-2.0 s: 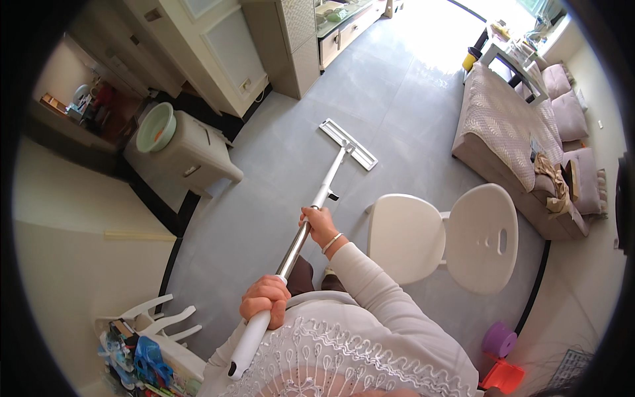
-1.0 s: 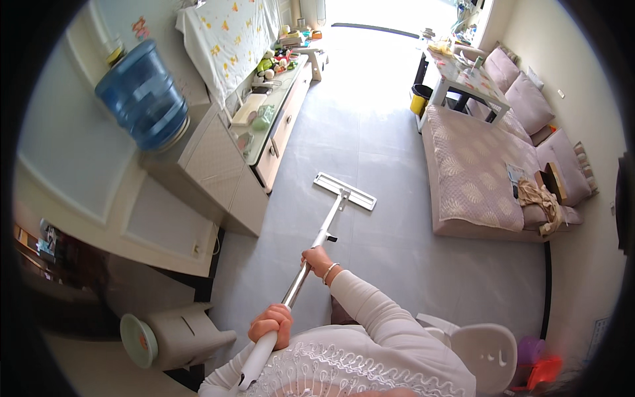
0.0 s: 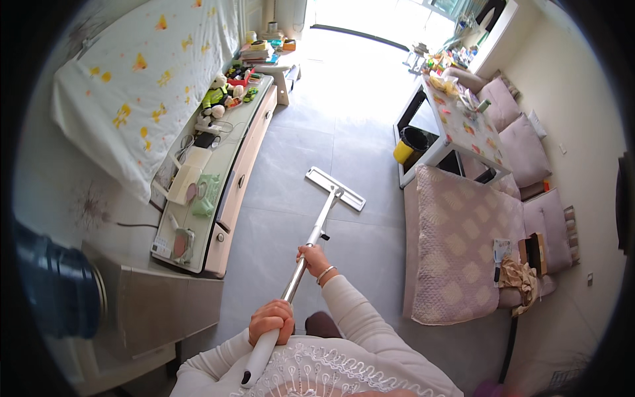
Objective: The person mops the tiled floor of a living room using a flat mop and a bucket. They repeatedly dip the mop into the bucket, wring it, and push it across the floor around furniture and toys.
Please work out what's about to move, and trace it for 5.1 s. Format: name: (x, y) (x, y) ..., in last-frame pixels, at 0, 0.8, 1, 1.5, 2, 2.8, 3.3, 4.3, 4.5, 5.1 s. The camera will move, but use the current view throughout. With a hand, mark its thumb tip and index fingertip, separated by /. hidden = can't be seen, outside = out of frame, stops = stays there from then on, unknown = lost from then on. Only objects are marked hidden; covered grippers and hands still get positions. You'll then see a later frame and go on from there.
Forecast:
white flat mop with metal pole: (310, 244) (352, 124) (353, 103) (354, 72) (372, 62) (389, 53) (408, 55) (421, 83) (420, 83) (424, 79)
square table with fruit-print cover: (456, 129) (456, 129) (456, 129) (456, 129) (456, 129) (456, 129) (456, 129) (454, 127) (451, 127) (447, 119)
left hand: (294, 318)/(280, 324) (352, 134)/(344, 133) (351, 105)/(345, 102) (347, 62)/(341, 59) (368, 54)/(365, 51) (382, 43)/(380, 41) (399, 56)/(398, 54) (418, 87)/(422, 86) (418, 87)/(422, 86) (423, 81)/(427, 80)
right hand: (298, 247)/(298, 249) (332, 142)/(332, 145) (338, 120)/(338, 123) (342, 89)/(341, 91) (360, 74)/(360, 76) (383, 64)/(382, 65) (405, 80)/(400, 82) (423, 111)/(424, 117) (422, 111)/(424, 117) (418, 99)/(420, 104)

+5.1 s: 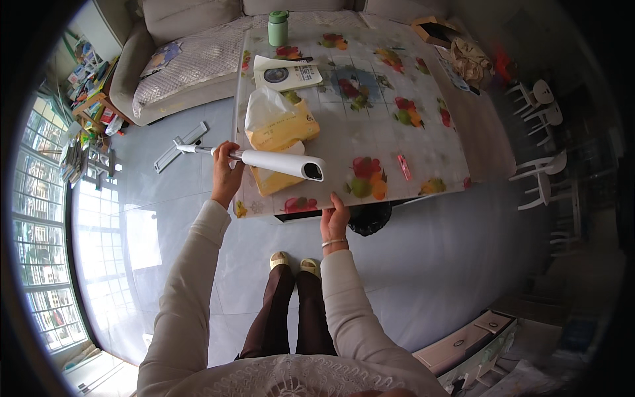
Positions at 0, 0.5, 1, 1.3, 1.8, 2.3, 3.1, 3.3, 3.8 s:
white flat mop with metal pole: (233, 155) (210, 191) (206, 215) (199, 227) (182, 258) (188, 258) (165, 234) (168, 225) (176, 233)
square table with fruit-print cover: (345, 109) (339, 156) (345, 161) (346, 150) (318, 210) (324, 211) (314, 221) (311, 234) (313, 242)
left hand: (243, 160)/(236, 147) (232, 202)/(222, 194) (236, 231)/(223, 219) (225, 240)/(216, 228) (202, 272)/(191, 260) (213, 284)/(204, 270) (179, 247)/(171, 236) (185, 247)/(177, 233) (198, 262)/(189, 245)
right hand: (334, 194)/(339, 185) (332, 269)/(332, 262) (317, 270)/(317, 273) (303, 259)/(302, 257) (273, 326)/(270, 324) (284, 328)/(293, 322) (259, 346)/(258, 351) (268, 349)/(264, 354) (268, 355)/(265, 351)

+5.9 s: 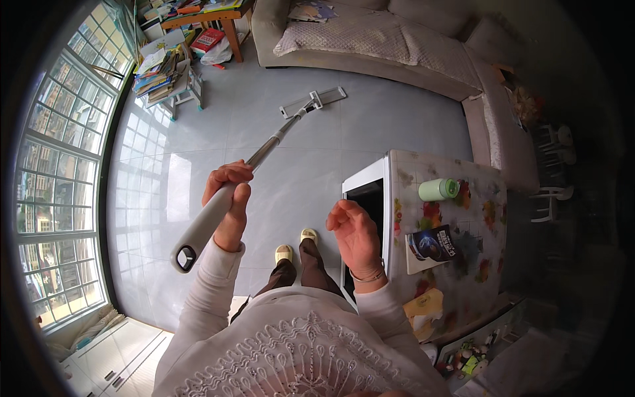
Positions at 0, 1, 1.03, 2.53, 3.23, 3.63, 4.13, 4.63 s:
white flat mop with metal pole: (256, 161) (252, 35) (254, 31) (396, 31) (406, 27) (432, 35) (450, 41) (465, 51)
left hand: (248, 184)/(240, 175) (194, 49)/(188, 60) (194, 44)/(187, 55) (385, 6)/(375, 6) outside (431, 5)/(421, 4) (452, 10)/(444, 7) (476, 33)/(468, 30)
right hand: (362, 217)/(339, 202) (262, 77)/(262, 52) (260, 81)/(261, 55) (390, 47)/(392, 47) (382, 34)/(384, 30) (413, 43)/(415, 41) (434, 51)/(438, 50) (451, 58)/(453, 58)

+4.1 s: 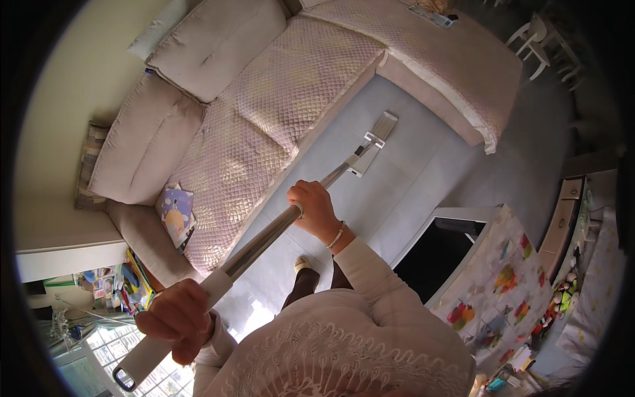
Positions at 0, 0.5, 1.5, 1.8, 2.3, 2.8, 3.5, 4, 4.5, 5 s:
white flat mop with metal pole: (283, 220) (325, 162) (380, 157) (318, 172) (198, 197) (193, 220) (241, 286) (285, 274) (386, 174) (458, 118)
left hand: (189, 364)/(176, 334) (279, 250)/(257, 238) (365, 232)/(348, 219) (167, 263)/(169, 224) (59, 238)/(65, 225) (69, 279)/(67, 272) (100, 352)/(98, 339) (165, 362)/(151, 347) (279, 225)/(260, 202) (440, 99)/(424, 81)
right hand: (290, 206)/(293, 203) (322, 147)/(326, 147) (372, 141)/(376, 141) (316, 165)/(323, 160) (216, 193)/(213, 185) (190, 218)/(191, 208) (226, 271)/(228, 265) (280, 248)/(283, 244) (369, 166)/(376, 163) (442, 133)/(452, 129)

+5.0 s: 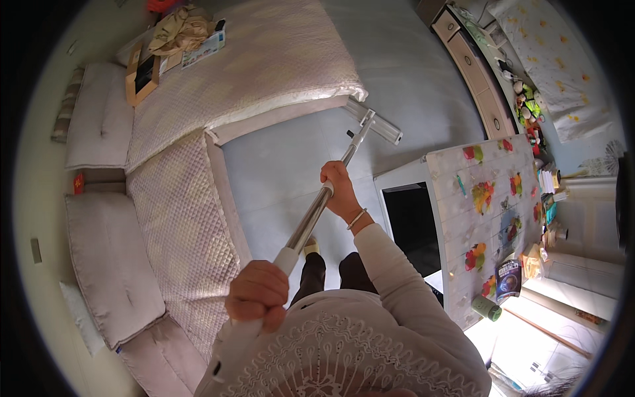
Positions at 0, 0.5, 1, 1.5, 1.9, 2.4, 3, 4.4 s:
white flat mop with metal pole: (319, 203) (384, 97) (405, 35) outside outside outside outside outside
left hand: (289, 307)/(260, 308) (398, 131)/(387, 131) (437, 35)/(427, 25) outside outside outside outside outside
right hand: (322, 190)/(326, 182) (367, 109)/(369, 98) (386, 55)/(387, 48) (394, 15)/(395, 8) outside outside outside outside

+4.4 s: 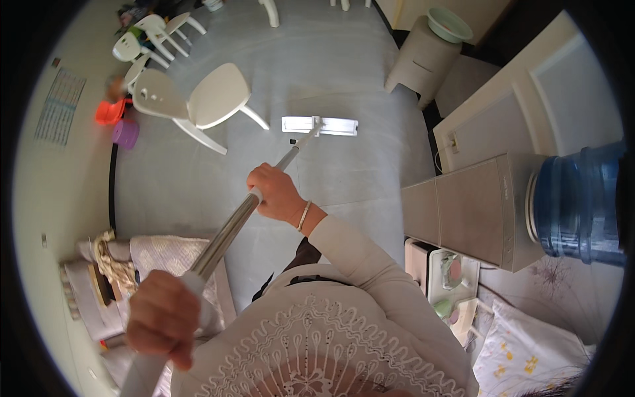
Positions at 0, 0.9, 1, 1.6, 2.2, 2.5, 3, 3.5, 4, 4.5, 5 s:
white flat mop with metal pole: (246, 208) (327, 293) (326, 281) (278, 78) (271, 7) outside outside outside outside outside outside
left hand: (194, 368)/(174, 340) outside outside (284, 62)/(251, 81) outside outside outside outside outside outside outside
right hand: (258, 195)/(255, 188) (312, 262)/(309, 263) (312, 252)/(309, 252) (284, 107)/(280, 100) (271, 41)/(267, 35) (264, 25)/(260, 18) (238, 5)/(237, 2) outside outside outside outside

